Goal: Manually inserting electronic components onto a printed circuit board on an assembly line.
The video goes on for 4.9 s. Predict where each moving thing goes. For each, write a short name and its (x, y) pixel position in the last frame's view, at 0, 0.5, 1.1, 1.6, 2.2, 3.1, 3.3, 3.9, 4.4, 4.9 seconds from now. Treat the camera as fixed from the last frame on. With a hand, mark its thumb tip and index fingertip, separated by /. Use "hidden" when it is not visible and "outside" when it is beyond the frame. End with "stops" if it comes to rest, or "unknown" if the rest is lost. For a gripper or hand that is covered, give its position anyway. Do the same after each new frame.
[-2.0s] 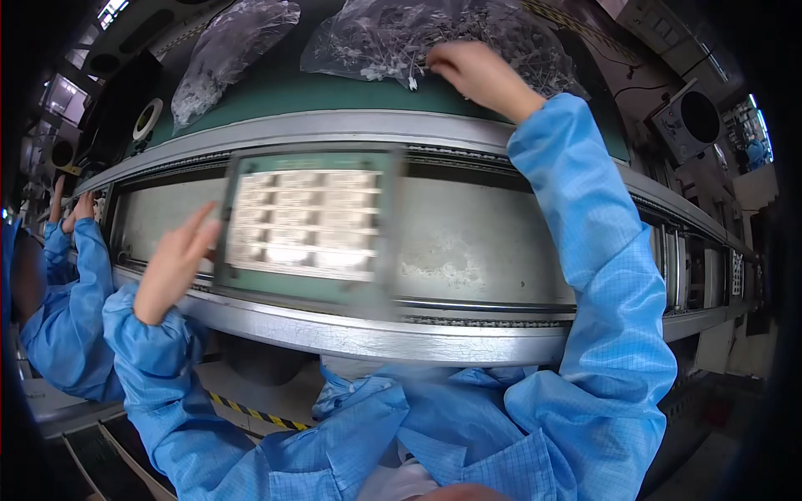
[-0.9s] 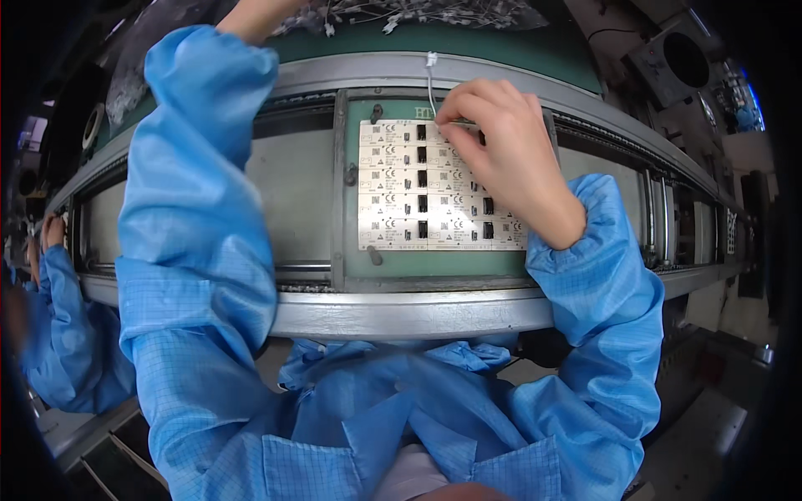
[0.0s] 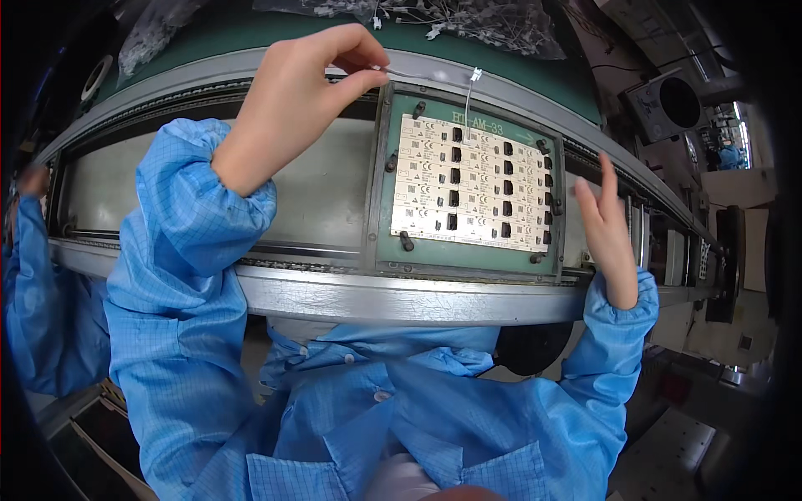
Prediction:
white connector wire: (409, 75) (427, 66) (383, 55) (391, 57) (402, 60) (391, 71) (389, 72) (403, 86) stops
left hand: (379, 78)/(376, 67) (362, 92)/(376, 85) (372, 106)/(370, 104) (386, 100)/(386, 100) (391, 99)/(398, 94) outside (390, 68)/(387, 62) (382, 124)/(380, 115) (374, 120)/(375, 115) (374, 117)/(377, 111)
right hand: (578, 183)/(603, 153) (530, 17)/(525, 3) outside outside (451, 2)/outside (429, 27)/(423, 21) (393, 24)/(391, 22) (625, 116)/(619, 106) (632, 157)/(628, 146) (580, 133)/(570, 126)

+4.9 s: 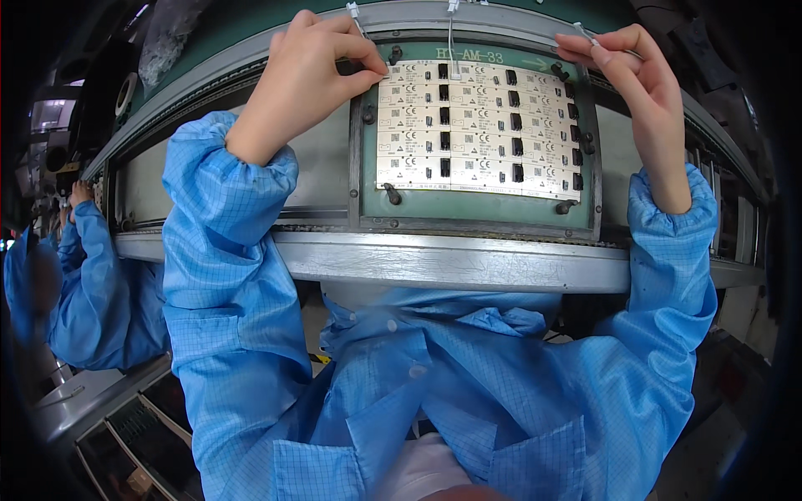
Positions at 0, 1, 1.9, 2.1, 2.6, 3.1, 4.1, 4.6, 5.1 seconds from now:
white connector wire: (601, 43) (574, 33) (531, 46) (523, 45) (515, 45) (526, 47) stops
white connector wire: hidden hidden hidden hidden hidden (380, 62) (371, 52) (367, 47) hidden
left hand: (367, 73)/(370, 66) outside outside outside outside (373, 106)/(375, 102) (374, 94)/(371, 97) (380, 103)/(375, 100) (370, 79)/(367, 71)
right hand: (605, 54)/(592, 47) (561, 62)/(566, 57) (533, 79)/(535, 74) (526, 79)/(527, 74) (546, 98)/(536, 87) outside outside outside (647, 47)/(625, 46)

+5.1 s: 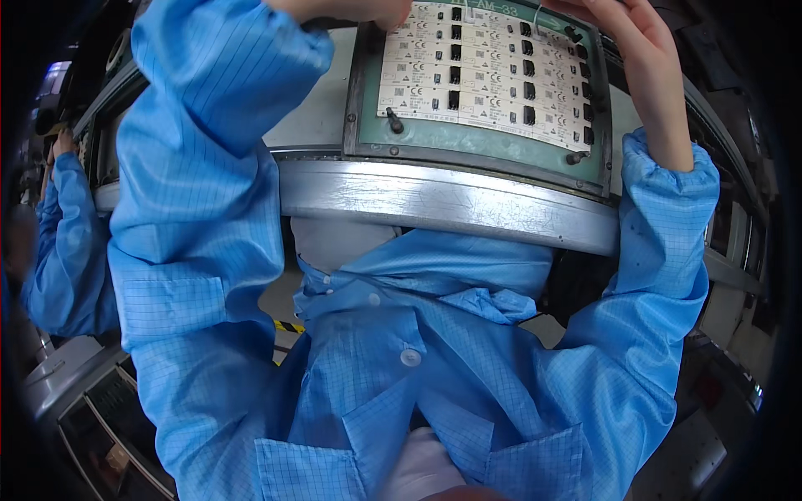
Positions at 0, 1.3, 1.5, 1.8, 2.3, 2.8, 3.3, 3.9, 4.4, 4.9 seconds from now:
white connector wire: hidden outside outside (476, 10) (477, 8) (485, 12) stops
white connector wire: hidden hidden hidden hidden hidden hidden hidden (442, 5) outside (416, 11)
left hand: (389, 19)/(385, 15) outside outside outside outside outside outside outside (384, 9)/outside (407, 60)/(407, 52)
right hand: (668, 17)/(648, 13) (526, 26)/(524, 19) (517, 46)/(519, 39) (496, 54)/(495, 50) (497, 49)/(496, 48) outside outside (563, 72)/(562, 62) (578, 92)/(568, 80) outside

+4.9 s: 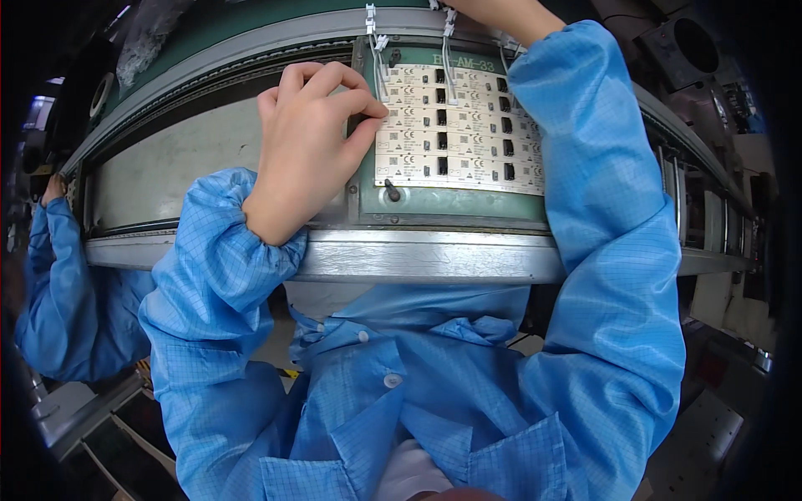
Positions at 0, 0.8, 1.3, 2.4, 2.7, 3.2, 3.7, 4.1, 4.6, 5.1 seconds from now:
white connector wire: hidden hidden outside (441, 88) (447, 86) stops
white connector wire: hidden hidden outside (361, 57) (393, 91) (389, 93) (383, 98) (390, 102) stops
white connector wire: hidden hidden (491, 32) (491, 32) (501, 32) (522, 31) (552, 32) (558, 81) (569, 57) (512, 88)
left hand: (371, 122)/(371, 114) (373, 143)/(384, 129) (422, 11)/(433, 5) (338, 93)/(344, 77) (362, 152)/(375, 135) (368, 148)/(374, 138) (350, 166)/(364, 153) (455, 9)/(461, 5) outside (367, 22)/(377, 14)
right hand: outside outside outside (491, 128)/(473, 111) (467, 35)/(471, 30) (480, 2)/outside outside (608, 71)/(583, 61) (573, 93)/(569, 75) (539, 136)/(540, 128)

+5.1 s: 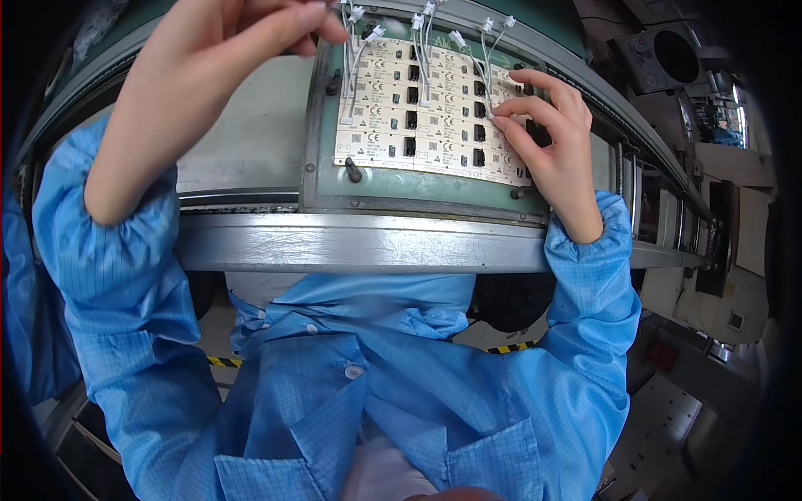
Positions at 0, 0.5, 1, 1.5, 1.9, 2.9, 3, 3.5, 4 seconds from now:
white connector wire: (365, 16) (325, 31) (355, 82) (346, 94) (344, 90) (353, 90) stops
white connector wire: hidden hidden hidden hidden hidden hidden hidden outside (435, 96)
left hand: outside (288, 73)/(295, 57) (327, 141)/(329, 135) (318, 151)/(323, 144) (308, 149)/(324, 139) outside outside (350, 8)/outside (392, 141)/(398, 127)
right hand: (504, 121)/(506, 113) (503, 120)/(505, 112) outside outside outside (492, 136)/(497, 131) (493, 139)/(497, 134) (507, 146)/(497, 127) outside

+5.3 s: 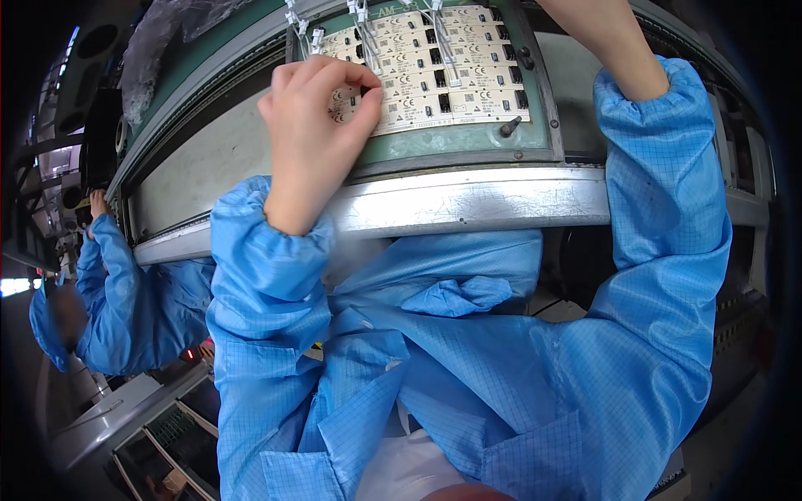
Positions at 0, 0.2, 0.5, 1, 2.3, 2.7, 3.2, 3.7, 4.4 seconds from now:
white connector wire: (371, 50) (363, 53) (374, 47) (388, 49) (370, 47) stops
white connector wire: hidden hidden hidden hidden hidden hidden hidden (376, 20) (386, 70)
left hand: (370, 98)/(370, 91) (369, 96)/(364, 91) (378, 93)/(377, 87) (367, 97)/(364, 91) outside outside (329, 47)/(310, 32) (385, 95)/(380, 80) (380, 120)/(381, 116)
right hand: outside outside outside outside (490, 106)/(484, 96) (495, 99)/(490, 93) (496, 96)/(495, 91) (510, 117)/(493, 108) outside

